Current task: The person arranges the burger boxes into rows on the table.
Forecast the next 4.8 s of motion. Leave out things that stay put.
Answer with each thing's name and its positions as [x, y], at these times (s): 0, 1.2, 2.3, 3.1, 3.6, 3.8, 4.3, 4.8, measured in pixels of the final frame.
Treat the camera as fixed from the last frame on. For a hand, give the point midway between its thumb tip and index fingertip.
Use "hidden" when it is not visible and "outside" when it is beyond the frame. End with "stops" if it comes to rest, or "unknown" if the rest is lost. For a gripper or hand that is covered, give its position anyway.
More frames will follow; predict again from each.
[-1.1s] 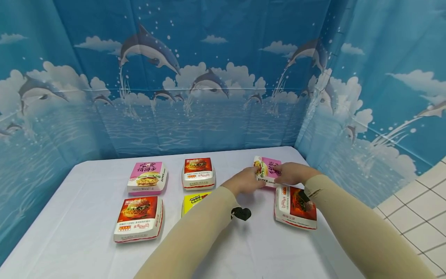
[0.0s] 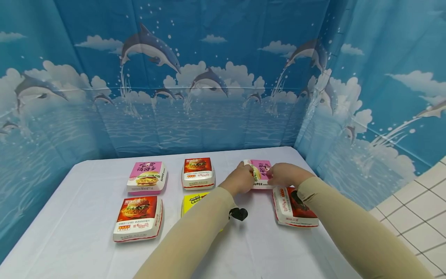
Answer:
pink burger box: [259, 174] [254, 173] [253, 174] [253, 174] [251, 174] stops
left hand: [260, 174] [254, 171] [252, 174] [249, 172] [249, 172] [248, 172] stops
right hand: [275, 181] [270, 180] [268, 180] [266, 178] stops

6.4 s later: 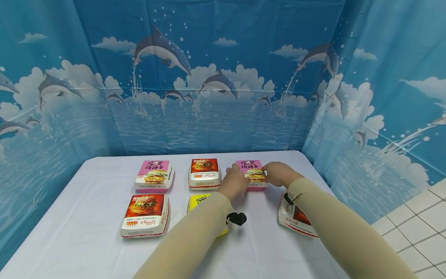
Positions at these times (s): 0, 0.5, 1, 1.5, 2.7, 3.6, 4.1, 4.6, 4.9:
left hand: [249, 174] [248, 173] [248, 172] [250, 173] [300, 205] [299, 208] stops

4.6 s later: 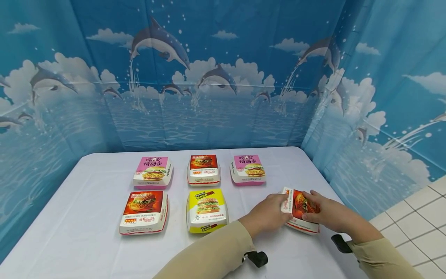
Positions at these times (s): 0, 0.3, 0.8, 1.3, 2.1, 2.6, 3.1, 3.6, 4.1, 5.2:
red and white burger box: [301, 209] [300, 209] [299, 209] [297, 209] [293, 209] [289, 209] [285, 208] [281, 206] [278, 206] [272, 207]
left hand: [299, 206] [298, 207] [297, 208] [292, 205] [287, 201] [284, 202] [283, 201] [278, 200] [274, 202] [274, 203]
right hand: [307, 204] [306, 204] [306, 206] [305, 206] [300, 205] [295, 205] [291, 206] [298, 211] [292, 210] [286, 207]

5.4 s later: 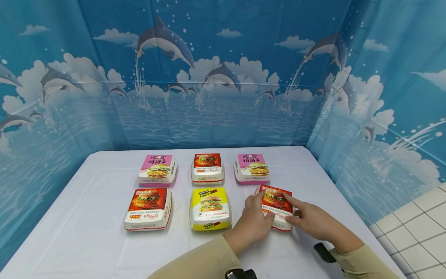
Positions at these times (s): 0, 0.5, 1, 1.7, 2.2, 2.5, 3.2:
left hand: [276, 202] [275, 202] [274, 203] [271, 203] [269, 200] stops
right hand: [290, 207] [289, 205] [290, 205] [289, 203] [286, 202] [284, 200] [281, 199]

